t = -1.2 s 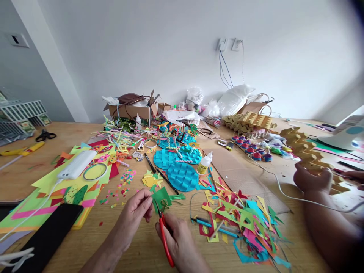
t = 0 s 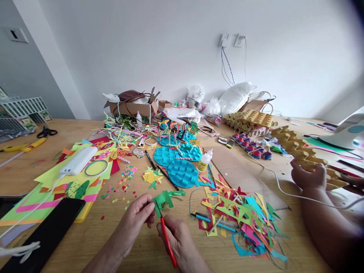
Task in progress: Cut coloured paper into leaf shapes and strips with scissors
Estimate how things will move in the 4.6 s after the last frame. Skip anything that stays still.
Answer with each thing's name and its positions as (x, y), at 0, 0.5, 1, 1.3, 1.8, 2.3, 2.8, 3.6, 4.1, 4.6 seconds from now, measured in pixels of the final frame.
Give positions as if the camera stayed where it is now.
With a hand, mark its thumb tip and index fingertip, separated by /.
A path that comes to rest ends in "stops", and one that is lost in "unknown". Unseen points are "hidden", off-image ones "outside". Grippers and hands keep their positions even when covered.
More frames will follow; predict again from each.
red-handled scissors: (165, 230) (160, 237) (160, 245) (171, 235) (186, 223) (183, 223) (192, 213) (187, 198) (188, 196) (181, 198)
green paper piece: (163, 200) (159, 206) (153, 190) (153, 190) (153, 190) (155, 191) (159, 191) (171, 200) (170, 197) (167, 197)
narrow green paper strip: hidden hidden (146, 228) (148, 223) (158, 211) stops
left hand: (158, 204)/(154, 215) (154, 213)/(149, 223) (148, 223)/(144, 232) (148, 217)/(143, 225) (147, 192)/(149, 194) (149, 187)/(150, 192) (154, 181)/(152, 186) (157, 190)/(155, 189) (155, 193)/(158, 192) (167, 201)/(165, 206)
right hand: (159, 222)/(157, 237) (154, 231)/(155, 247) (154, 238)/(158, 256) (168, 230)/(174, 245) (183, 217)/(187, 231) (181, 218)/(184, 231) (180, 216)/(184, 216) (174, 203)/(179, 197) (175, 199)/(179, 192) (167, 203)/(173, 197)

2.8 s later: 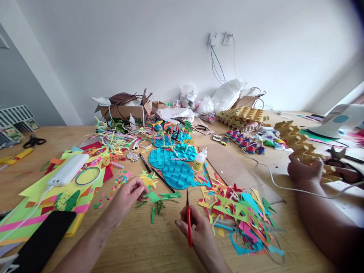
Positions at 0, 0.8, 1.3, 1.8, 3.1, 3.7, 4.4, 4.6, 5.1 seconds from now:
red-handled scissors: (188, 216) (181, 201) (182, 199) (174, 202) (179, 200) (188, 194) (181, 197) (178, 198) (180, 228)
green paper piece: (152, 196) (163, 206) (162, 202) (159, 203) (158, 205) (156, 208) (160, 216) (159, 217) (165, 209)
left hand: (146, 186)/(145, 191) (149, 196)/(147, 195) (146, 199)/(150, 198) (160, 207)/(158, 211) (151, 205)/(152, 211) (153, 209)/(151, 210) (160, 214)/(158, 217) (163, 209)/(159, 215) (163, 198)/(160, 202)
right hand: (176, 220)/(180, 219) (167, 208)/(173, 201) (168, 203)/(172, 196) (160, 209)/(167, 202) (165, 206)/(171, 198) (174, 196)/(178, 192) (163, 201)/(171, 192) (162, 202)/(170, 194) (174, 221)/(175, 234)

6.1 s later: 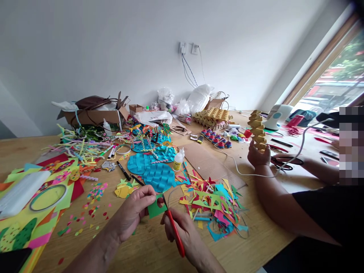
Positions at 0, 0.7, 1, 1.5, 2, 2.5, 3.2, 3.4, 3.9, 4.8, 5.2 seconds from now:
red-handled scissors: (172, 223) (181, 219) (186, 214) (184, 199) (176, 199) (166, 204) (157, 210) (155, 233) (162, 221) (155, 202) (155, 198)
green paper piece: (157, 206) (168, 202) (169, 202) (164, 213) (155, 208) (150, 209) (136, 205) (125, 198) (129, 200) (146, 215) (148, 214)
left hand: (158, 196)/(156, 200) (170, 193)/(167, 196) (171, 192)/(167, 196) (168, 203)/(163, 209) (157, 203)/(156, 211) (150, 209)/(148, 216) (138, 204)/(137, 211) (130, 197)/(130, 202) (132, 200)/(133, 205) (142, 213)/(142, 220) (142, 214)/(141, 221)
right hand: (165, 217)/(165, 230) (173, 209)/(172, 224) (182, 206)/(176, 220) (170, 202)/(174, 199) (161, 202)/(165, 196) (156, 209)/(157, 207) (145, 212)/(147, 211) (147, 227)/(152, 239) (149, 221)/(152, 223) (151, 208)/(155, 210) (155, 203)/(153, 202)

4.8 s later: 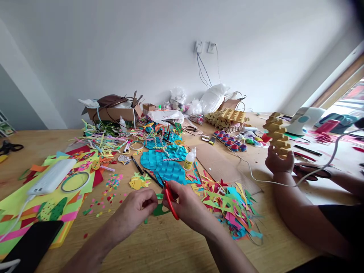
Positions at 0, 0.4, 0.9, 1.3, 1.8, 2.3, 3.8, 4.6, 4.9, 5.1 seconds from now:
red-handled scissors: (168, 196) (169, 192) (175, 189) (176, 187) (161, 217) (161, 217) (162, 222) (160, 221) (161, 222) (166, 231)
green paper piece: (160, 206) (162, 206) (158, 195) (155, 190) (152, 183) (154, 184) (155, 188) (156, 190) (158, 196) (163, 201)
left hand: (156, 204)/(157, 211) (157, 205)/(155, 211) (153, 196)/(150, 202) (151, 195)/(147, 205) (152, 191)/(151, 198) (153, 192)/(152, 198) (154, 193)/(151, 201) (154, 194)/(152, 202) (156, 200)/(154, 207) (161, 206)/(162, 213)
right hand: (165, 201)/(169, 202) (168, 196)/(167, 195) (161, 196)/(167, 190) (166, 190)/(169, 192) (157, 214)/(163, 225) (156, 212)/(162, 224) (156, 216)/(160, 230) (154, 215)/(162, 229) (155, 216)/(162, 230) (160, 223)/(168, 239)

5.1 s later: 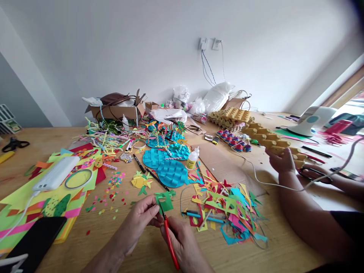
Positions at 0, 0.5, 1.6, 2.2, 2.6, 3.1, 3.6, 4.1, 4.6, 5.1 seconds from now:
red-handled scissors: (168, 231) (179, 239) (190, 226) (174, 211) (176, 209) (176, 208) (187, 199) (186, 196) (186, 199) (178, 228)
green paper piece: (166, 201) (177, 211) (174, 212) (174, 212) (174, 212) (173, 210) (174, 199) (173, 200) (169, 195) (156, 189)
left hand: (163, 206)/(164, 213) (176, 213)/(175, 220) (156, 207)/(153, 213) (145, 206)/(144, 213) (156, 212)/(158, 219) (158, 215)/(161, 219) (169, 202)/(166, 209) (166, 202)/(164, 208) (169, 199)/(167, 204) (159, 190)/(158, 189)
right hand: (162, 222)/(169, 239) (173, 231)/(176, 248) (190, 214)/(182, 232) (182, 219)/(175, 210) (182, 217)/(177, 208) (183, 215)/(177, 210) (175, 205)/(178, 200) (174, 204)/(177, 195) (173, 201)/(176, 196) (173, 221)/(180, 235)

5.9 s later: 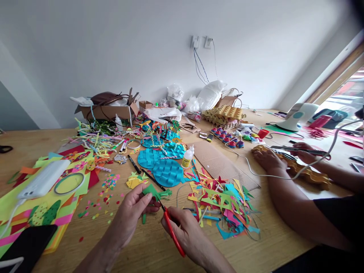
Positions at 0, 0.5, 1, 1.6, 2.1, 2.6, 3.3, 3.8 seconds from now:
red-handled scissors: (169, 224) (169, 223) (168, 223) (167, 224) (165, 228) (163, 226) (169, 205) (170, 211)
green paper piece: (151, 192) (151, 192) (151, 194) (152, 197) (152, 204) (150, 206) (153, 204) (148, 200)
left hand: (156, 195)/(155, 195) (156, 194)/(156, 195) (155, 197)/(156, 199) (157, 201)/(158, 202) (157, 207)/(160, 206) (155, 207)/(157, 210) (157, 207)/(155, 213) (150, 201)/(148, 209)
right hand: (165, 216)/(170, 232) (164, 216)/(170, 231) (164, 219)/(169, 233) (163, 219)/(169, 234) (160, 221)/(166, 235) (158, 222)/(162, 237) (156, 213)/(161, 207) (158, 215)/(162, 214)

